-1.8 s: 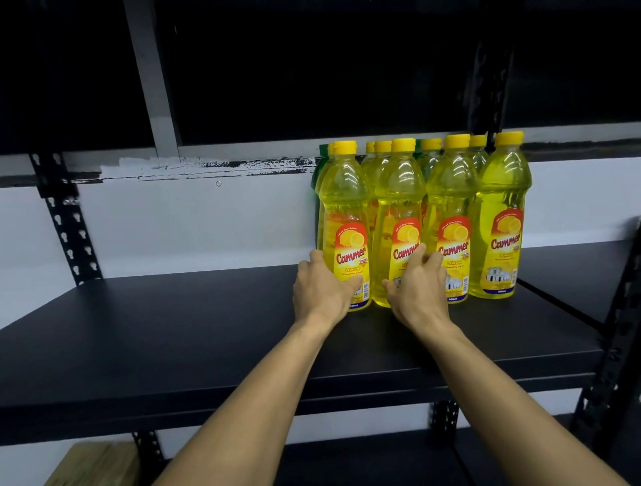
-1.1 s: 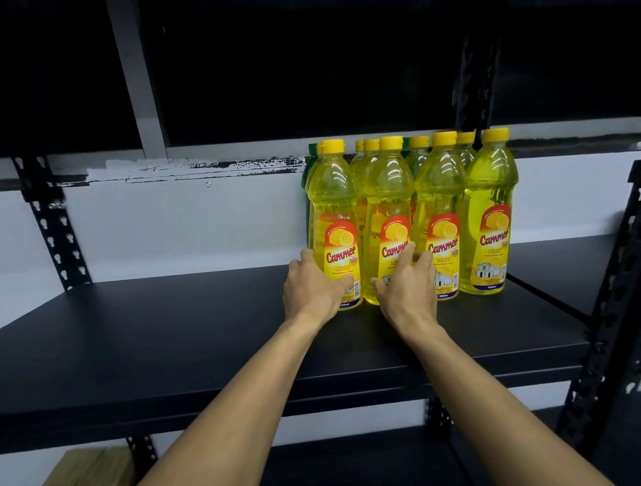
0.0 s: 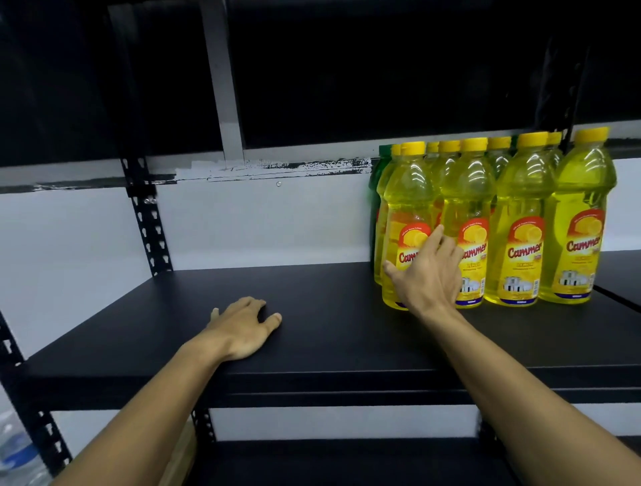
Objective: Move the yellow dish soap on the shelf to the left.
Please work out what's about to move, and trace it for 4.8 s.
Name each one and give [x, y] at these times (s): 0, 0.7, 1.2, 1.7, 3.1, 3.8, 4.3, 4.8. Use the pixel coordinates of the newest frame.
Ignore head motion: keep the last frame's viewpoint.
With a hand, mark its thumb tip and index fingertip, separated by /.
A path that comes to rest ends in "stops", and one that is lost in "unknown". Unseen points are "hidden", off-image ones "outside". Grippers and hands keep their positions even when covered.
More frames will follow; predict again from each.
yellow dish soap bottle: [411, 226] [319, 238] [294, 242] [292, 239] [160, 220] stops
left hand: [278, 311]/[263, 298] [266, 309]/[266, 301] [243, 294]/[245, 275] [329, 297]/[269, 272] [189, 260]/[147, 256] [195, 266]/[144, 261] [256, 300]/[232, 278] [292, 305]/[278, 294]
right hand: [384, 258]/[446, 224] [294, 277]/[346, 235] [321, 257]/[340, 244] [334, 313]/[336, 294] [245, 305]/[259, 286] [245, 304]/[259, 286] [274, 311]/[288, 299] [375, 257]/[405, 233]

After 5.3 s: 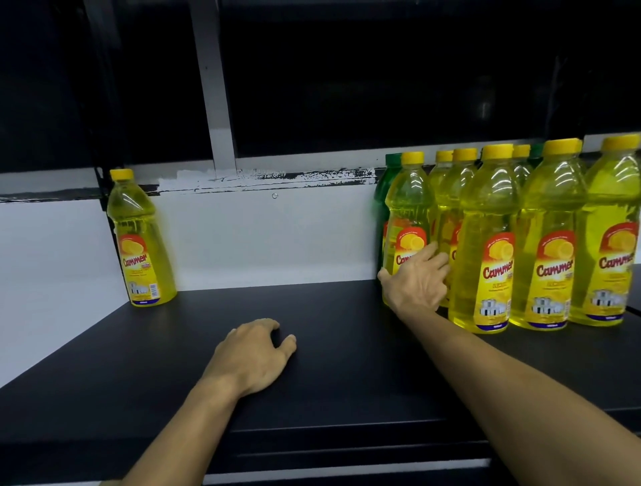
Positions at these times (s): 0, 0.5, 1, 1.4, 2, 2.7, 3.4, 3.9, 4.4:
yellow dish soap bottle: [411, 230] [377, 244] [322, 258] [321, 257] [303, 254] [130, 251] [108, 245] stops
left hand: [294, 332]/[278, 318] [293, 332]/[278, 319] [266, 329]/[275, 321] [268, 319]/[260, 286] [341, 325]/[281, 305] [171, 319]/[118, 300] [147, 306]/[97, 294] [148, 304]/[100, 289] [147, 305]/[96, 288]
right hand: [380, 269]/[437, 244] [347, 288]/[405, 260] [285, 315]/[353, 271] [368, 292]/[370, 289] [356, 321]/[362, 311] [262, 329]/[279, 308] stops

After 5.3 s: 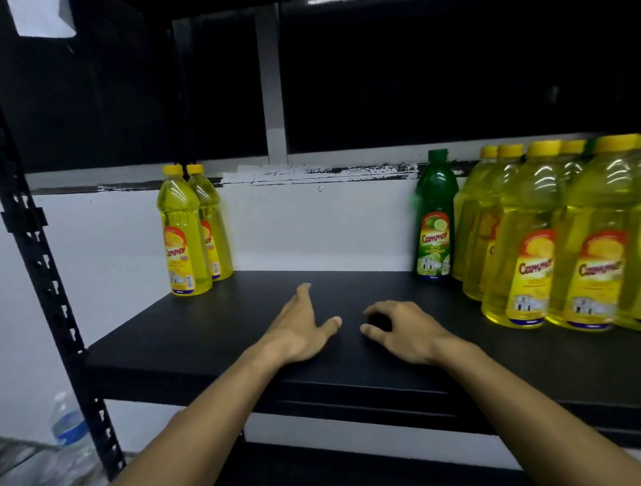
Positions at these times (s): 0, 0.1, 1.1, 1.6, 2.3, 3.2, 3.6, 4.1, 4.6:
yellow dish soap bottle: [528, 235] [528, 235] [510, 246] [440, 253] [352, 250] [337, 245] [265, 236] [164, 238] [160, 234]
left hand: [340, 317]/[310, 279] [371, 319]/[345, 282] [391, 318]/[376, 302] [368, 322]/[357, 307] [302, 309]/[303, 305] [370, 312]/[311, 288] [295, 311]/[235, 287] [194, 297]/[146, 282] [188, 288]/[146, 273]
right hand: [359, 324]/[362, 311] [389, 317]/[389, 304] [489, 266]/[563, 239] [425, 297]/[483, 245] [340, 318]/[365, 252] [381, 312]/[389, 310] [334, 312]/[349, 311] [291, 316]/[316, 301] [291, 316]/[314, 300]

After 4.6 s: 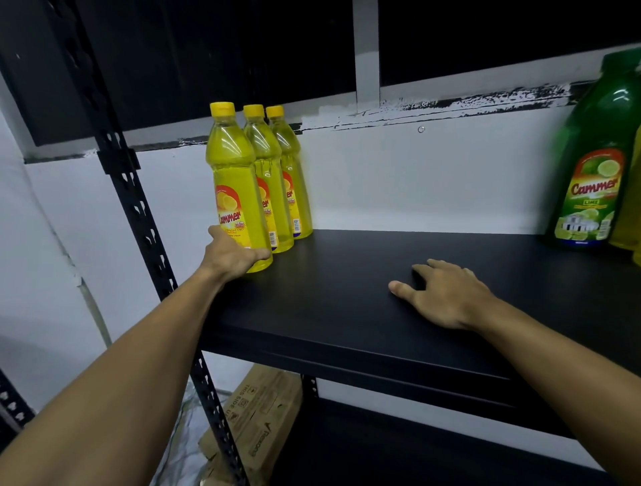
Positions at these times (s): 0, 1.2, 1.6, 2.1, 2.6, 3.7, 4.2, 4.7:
yellow dish soap bottle: outside outside outside outside outside outside [608, 187] [520, 196]
left hand: [271, 245]/[228, 228] [277, 247]/[217, 227] [304, 258]/[258, 224] [517, 275]/[481, 251] [534, 275]/[507, 269] [530, 276]/[505, 268] [446, 280]/[428, 282] [419, 275]/[407, 279]
right hand: [391, 281]/[412, 265] [389, 279]/[412, 267] [412, 283]/[423, 268] [610, 290]/[604, 283] outside [638, 216]/outside [570, 266]/[638, 195] [495, 286]/[541, 206]

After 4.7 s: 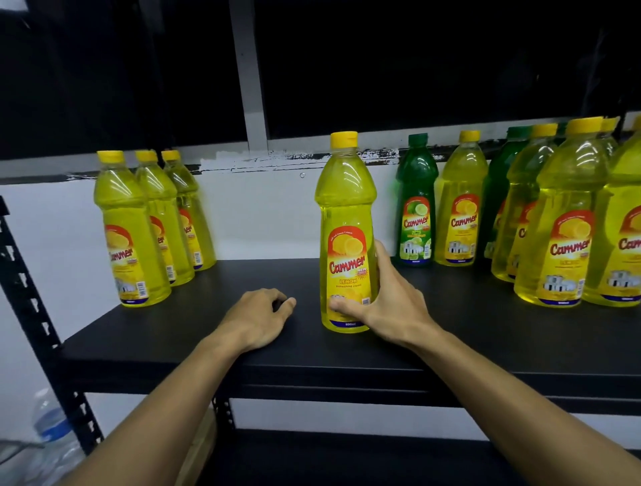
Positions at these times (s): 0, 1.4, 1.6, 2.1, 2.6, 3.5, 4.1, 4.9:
yellow dish soap bottle: [347, 233] [318, 229] [279, 227] [228, 217] [226, 210] [230, 207] stops
left hand: [293, 296]/[289, 300] [353, 300]/[303, 280] [315, 291]/[266, 272] [259, 269]/[213, 255] [253, 257]/[216, 249] [255, 251]/[216, 241] [258, 253]/[216, 247] [362, 290]/[345, 269]
right hand: [328, 299]/[358, 241] [367, 292]/[378, 288] [351, 290]/[363, 287] [330, 289]/[348, 276] [329, 288]/[345, 276] [328, 287]/[344, 276] [328, 287]/[344, 277] [418, 283]/[417, 277]

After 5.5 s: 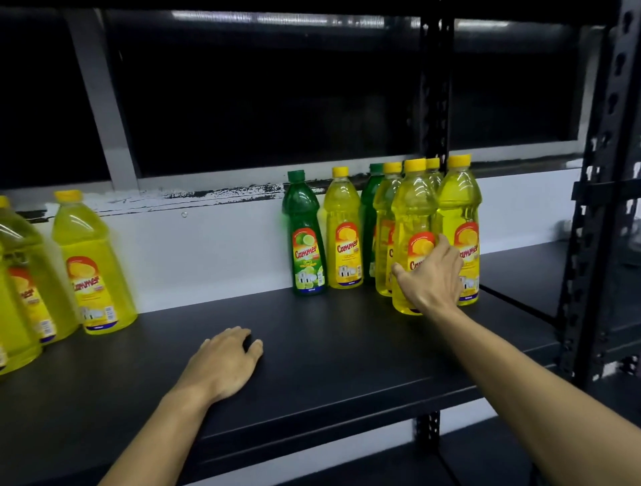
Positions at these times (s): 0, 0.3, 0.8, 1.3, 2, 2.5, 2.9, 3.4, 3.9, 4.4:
yellow dish soap bottle: [416, 236] [413, 239] [359, 258] [273, 272] [232, 283] [231, 276] [105, 282] [55, 275] stops
left hand: [260, 336]/[249, 324] [260, 336]/[250, 325] [213, 351]/[202, 340] [205, 351]/[196, 340] [158, 331]/[169, 323] [272, 348]/[207, 328] [153, 347]/[89, 331] [103, 333]/[28, 324] [105, 330]/[41, 322] [104, 330]/[40, 321]
right hand: [394, 262]/[442, 235] [389, 265]/[446, 237] [352, 329]/[372, 258] [255, 352]/[290, 264] [272, 312]/[272, 296] [277, 328]/[282, 315] [241, 334]/[261, 314] stops

